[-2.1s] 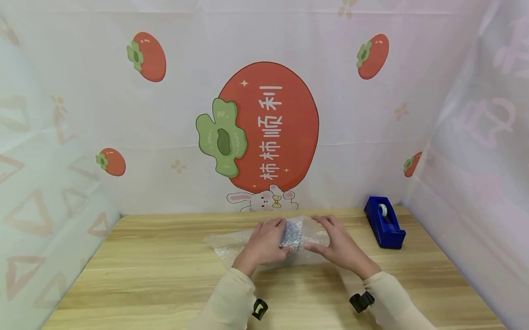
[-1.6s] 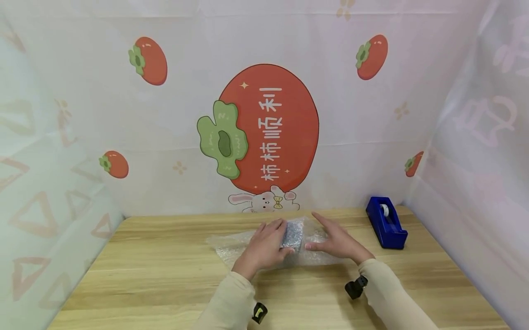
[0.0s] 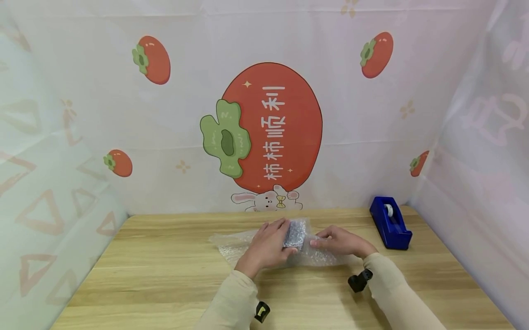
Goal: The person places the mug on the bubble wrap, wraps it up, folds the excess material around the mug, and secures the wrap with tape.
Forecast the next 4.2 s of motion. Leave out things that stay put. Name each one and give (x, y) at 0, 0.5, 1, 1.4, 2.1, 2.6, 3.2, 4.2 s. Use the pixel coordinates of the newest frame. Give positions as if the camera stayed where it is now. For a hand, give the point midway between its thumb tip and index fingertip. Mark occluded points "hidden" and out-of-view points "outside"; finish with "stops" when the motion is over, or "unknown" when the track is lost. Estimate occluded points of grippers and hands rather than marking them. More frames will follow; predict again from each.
right hand: (310, 248) (308, 241) (303, 225) (303, 229) (305, 227) (304, 227) stops

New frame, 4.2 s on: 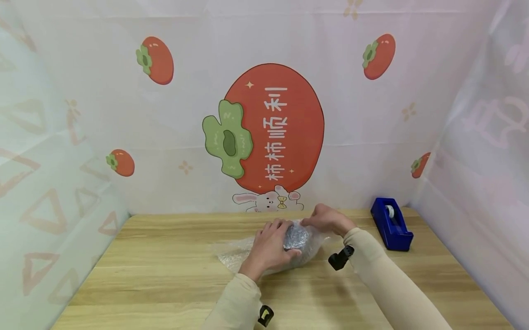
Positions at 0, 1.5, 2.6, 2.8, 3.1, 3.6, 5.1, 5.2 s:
bubble-wrapped blue mug: (293, 245) (292, 244) (291, 244) (291, 245) (291, 245) (290, 247) (282, 255) (282, 255)
right hand: (303, 225) (300, 226) (309, 211) (313, 205) (309, 216) (301, 224) (295, 235) (294, 234)

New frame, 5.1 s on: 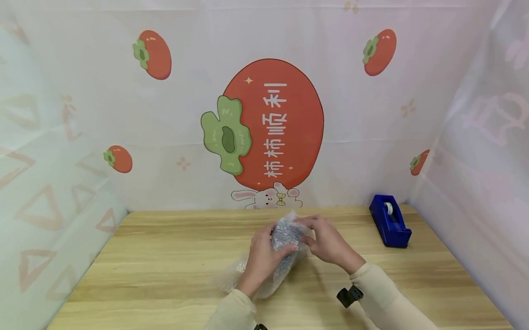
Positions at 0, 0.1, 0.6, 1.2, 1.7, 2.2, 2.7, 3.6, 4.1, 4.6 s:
left hand: (283, 235) (283, 235) (284, 239) (278, 234) (277, 236) (276, 236) (277, 235) (277, 237) (277, 243) (279, 250)

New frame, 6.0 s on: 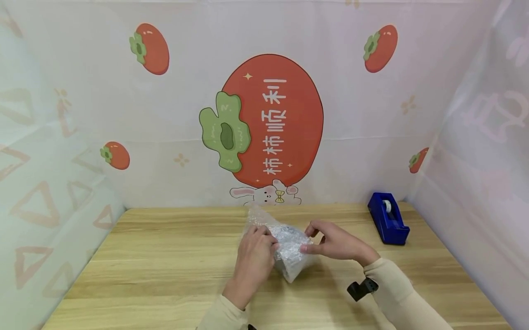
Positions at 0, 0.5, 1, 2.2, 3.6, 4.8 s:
right hand: (301, 246) (296, 247) (301, 261) (299, 244) (295, 242) (296, 235)

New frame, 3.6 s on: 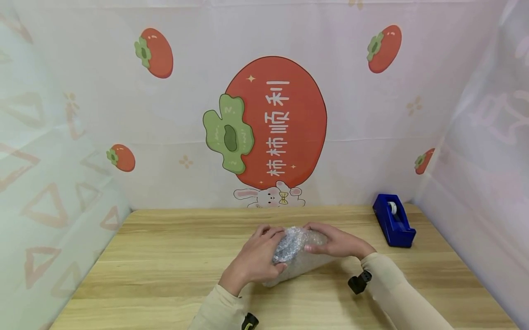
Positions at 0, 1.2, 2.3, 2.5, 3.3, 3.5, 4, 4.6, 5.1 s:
right hand: (298, 244) (300, 237) (295, 242) (295, 243) (305, 241) (303, 242) (296, 238) (294, 238) (291, 235)

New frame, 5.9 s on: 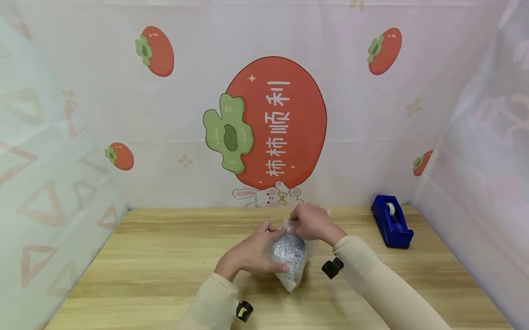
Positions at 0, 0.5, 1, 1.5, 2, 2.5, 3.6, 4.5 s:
right hand: (287, 230) (286, 230) (295, 233) (301, 235) (298, 247) (295, 259) stops

